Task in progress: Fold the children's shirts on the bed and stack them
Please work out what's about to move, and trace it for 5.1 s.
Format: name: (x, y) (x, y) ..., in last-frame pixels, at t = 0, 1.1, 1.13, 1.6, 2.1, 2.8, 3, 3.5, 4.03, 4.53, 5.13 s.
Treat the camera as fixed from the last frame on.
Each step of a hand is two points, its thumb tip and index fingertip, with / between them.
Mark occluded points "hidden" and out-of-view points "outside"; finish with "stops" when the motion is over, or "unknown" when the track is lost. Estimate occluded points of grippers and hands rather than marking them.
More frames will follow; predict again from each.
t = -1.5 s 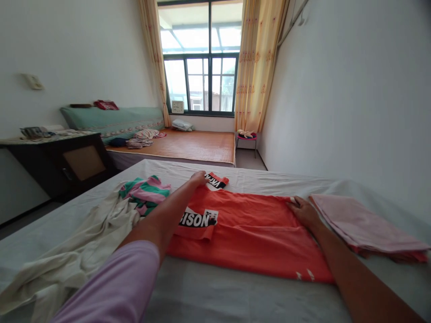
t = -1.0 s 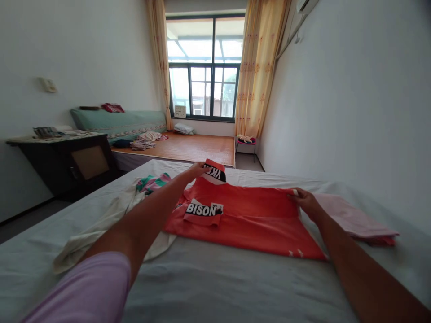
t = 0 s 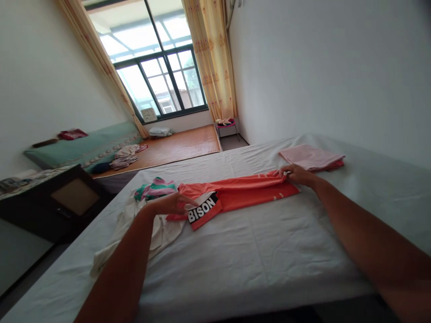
red-orange printed T-shirt: (236, 193) (233, 187) (232, 188) (232, 190) (235, 190) (236, 183) (234, 187) (235, 188) (234, 191) (232, 191) (242, 188)
left hand: (190, 211)/(198, 205) (184, 188)/(187, 186) (183, 189)/(186, 187) (197, 187)/(200, 186) (199, 192)/(201, 186) (189, 215)/(196, 210) (192, 204)/(193, 204) (189, 189)/(191, 180) (208, 201)/(211, 189) (209, 199)/(217, 192) (190, 187)/(196, 183)
right hand: (285, 178)/(281, 179) (273, 165)/(270, 160) (273, 164)/(270, 160) (273, 179)/(262, 173) (274, 167)/(265, 166) (217, 201)/(211, 202) (211, 187)/(211, 192) (205, 189)/(201, 183) (266, 164)/(271, 162) (274, 176)/(281, 173) (252, 159)/(253, 160)

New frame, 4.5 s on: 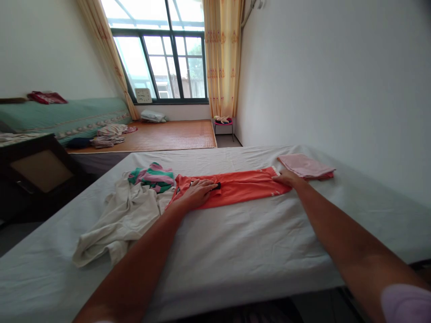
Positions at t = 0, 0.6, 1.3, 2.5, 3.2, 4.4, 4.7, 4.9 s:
red-orange printed T-shirt: (232, 188) (243, 186) (231, 189) (233, 187) (236, 186) (297, 127) (308, 160) (307, 164)
left hand: (211, 192)/(220, 187) (193, 178)/(199, 175) (216, 185)/(219, 176) (221, 194)/(220, 183) (216, 190)/(214, 181) (211, 186)/(209, 179) (212, 187)/(210, 180) (212, 190)/(213, 185)
right hand: (272, 179)/(278, 177) (258, 159)/(260, 161) (225, 174)/(222, 175) (243, 177)/(241, 174) (247, 175)/(247, 176) (310, 128)/(310, 128) (322, 164)/(324, 163) (333, 166)/(344, 161)

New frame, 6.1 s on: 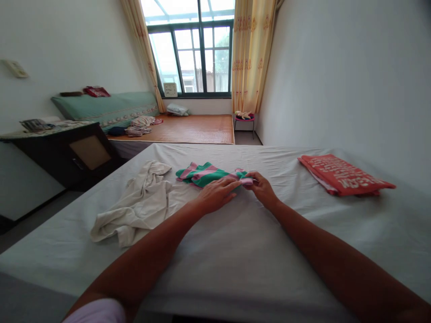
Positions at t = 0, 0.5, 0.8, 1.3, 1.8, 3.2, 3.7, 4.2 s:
green and pink striped shirt: (210, 176) (247, 176) (246, 176) (247, 176) (246, 176) (237, 175) (239, 180) (238, 170)
left hand: (235, 196)/(243, 184) (179, 197)/(187, 195) (197, 199)/(201, 183) (174, 188)/(179, 187) (206, 180)/(206, 170) (199, 171)/(198, 170) (201, 174)/(201, 173) (188, 166)/(189, 167)
right hand: (245, 183)/(246, 176) (277, 170)/(284, 167) (280, 167)/(280, 167) (274, 172)/(279, 171) (271, 174)/(271, 170) (273, 179)/(265, 178) (265, 183)/(263, 175) (287, 163)/(287, 170)

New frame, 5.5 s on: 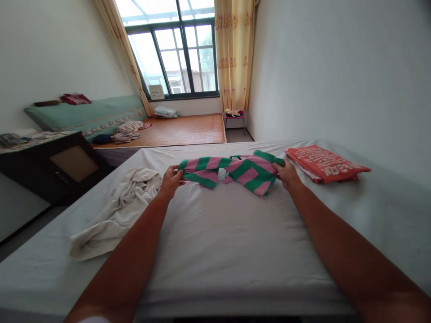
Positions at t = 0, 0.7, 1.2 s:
green and pink striped shirt: (232, 170) (233, 175) (236, 182)
left hand: (185, 170)/(182, 168) (208, 186)/(211, 182) (193, 196)/(192, 200)
right hand: (270, 165)/(274, 164) (259, 177)/(260, 169) (278, 158)/(277, 150)

